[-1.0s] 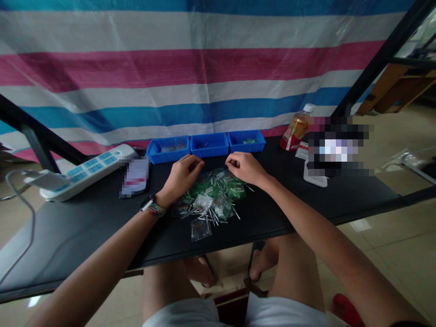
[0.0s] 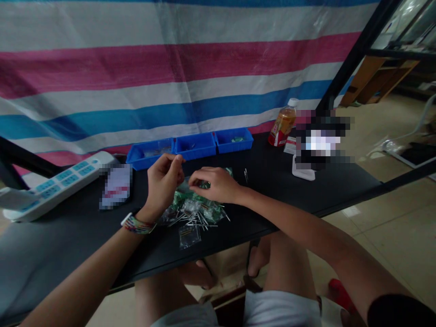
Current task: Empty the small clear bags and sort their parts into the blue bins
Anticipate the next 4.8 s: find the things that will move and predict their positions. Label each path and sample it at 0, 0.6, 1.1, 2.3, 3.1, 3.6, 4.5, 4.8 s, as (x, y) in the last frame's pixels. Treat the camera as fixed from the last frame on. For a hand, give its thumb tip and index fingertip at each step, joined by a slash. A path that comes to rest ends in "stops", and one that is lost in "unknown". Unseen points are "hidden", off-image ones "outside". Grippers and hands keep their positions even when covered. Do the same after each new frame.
small clear bag of brownish parts: (192, 177) (197, 172) (195, 172) (155, 150) hidden hidden hidden hidden
small clear bag of brownish parts: hidden hidden hidden hidden (202, 169) (197, 168) (191, 165) (161, 154)
left hand: (184, 155)/(182, 165) (198, 169)/(192, 173) (188, 162)/(190, 183) (150, 146)/(148, 149) (199, 173)/(199, 173) (198, 169)/(194, 179) (188, 164)/(186, 160) (161, 151)/(154, 151)
right hand: (190, 189)/(193, 191) (196, 170)/(202, 165) (199, 172)/(203, 169) (217, 166)/(211, 164) (205, 164)/(208, 155) (199, 171)/(203, 165) (213, 160)/(204, 150) (217, 165)/(212, 166)

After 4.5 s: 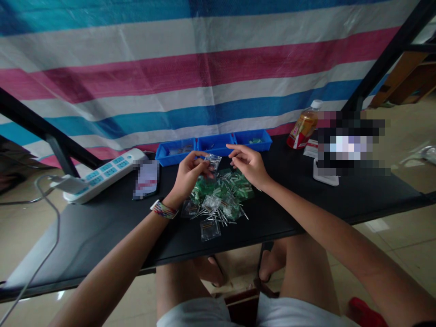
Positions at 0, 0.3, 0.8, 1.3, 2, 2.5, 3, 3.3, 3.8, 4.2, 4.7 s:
small clear bag of brownish parts: (213, 163) (186, 151) (184, 151) hidden hidden hidden hidden hidden hidden hidden hidden
small clear bag of green parts: hidden hidden (228, 178) (226, 166) (217, 169) (221, 163) (254, 141) stops
small clear bag of green parts: hidden hidden hidden hidden hidden hidden (245, 177) (243, 176) (244, 166) (224, 162) (220, 166)
left hand: (211, 161)/(208, 158) (186, 148)/(180, 148) (179, 148)/(178, 145) (222, 170)/(220, 169) (211, 158)/(216, 177) (218, 166)/(216, 163) (213, 172)/(214, 168) (212, 173)/(215, 174) (215, 170)/(214, 172) (222, 169)/(217, 171) (216, 162)/(213, 181)
right hand: (233, 159)/(225, 149) (236, 163)/(231, 165) (239, 176)/(229, 173) (231, 161)/(232, 156) (223, 168)/(224, 167) (224, 165)/(226, 157) (241, 153)/(243, 151) (240, 166)/(240, 165) (242, 160)/(245, 160) (228, 161)/(235, 160) (222, 165)/(227, 163)

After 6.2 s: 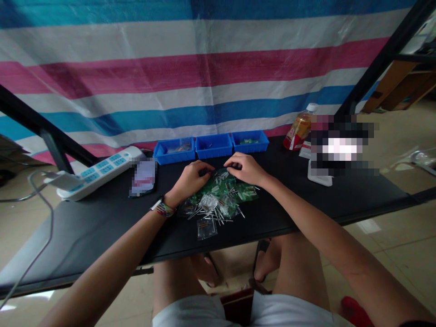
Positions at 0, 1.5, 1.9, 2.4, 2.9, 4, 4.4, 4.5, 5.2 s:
small clear bag of green parts: (223, 174) (224, 163) (218, 162) (219, 164) (243, 135) (251, 141) stops
thin silver pin: hidden hidden hidden hidden hidden (232, 164) (220, 169) stops
left hand: (209, 174)/(216, 171) (219, 168)/(218, 166) (214, 163)/(207, 175) (214, 162)/(213, 166) (218, 169)/(217, 167) (215, 168)/(216, 170) (219, 168)/(214, 178) (219, 168)/(214, 174) (217, 166)/(214, 174)
right hand: (230, 167)/(225, 167) (226, 159)/(230, 155) (220, 165)/(224, 162) (225, 160)/(220, 154) (244, 138)/(248, 137) (236, 167)/(237, 166) (221, 172)/(224, 170) (221, 169)/(225, 166) (224, 169)/(229, 165)

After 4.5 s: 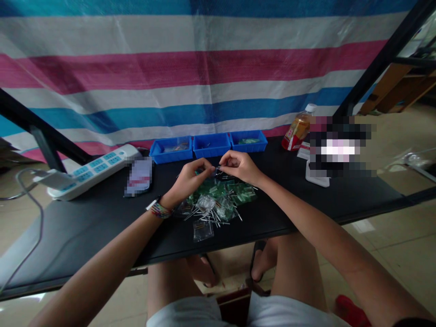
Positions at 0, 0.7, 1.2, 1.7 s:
thin silver pin: (218, 167) (219, 166) (215, 140) hidden
left hand: (217, 168)/(211, 174) (215, 165)/(211, 174) (207, 162)/(207, 163) (210, 168)/(211, 170)
right hand: (218, 169)/(222, 166) (222, 169)/(227, 165) (225, 152)/(225, 146) (221, 170)/(215, 168)

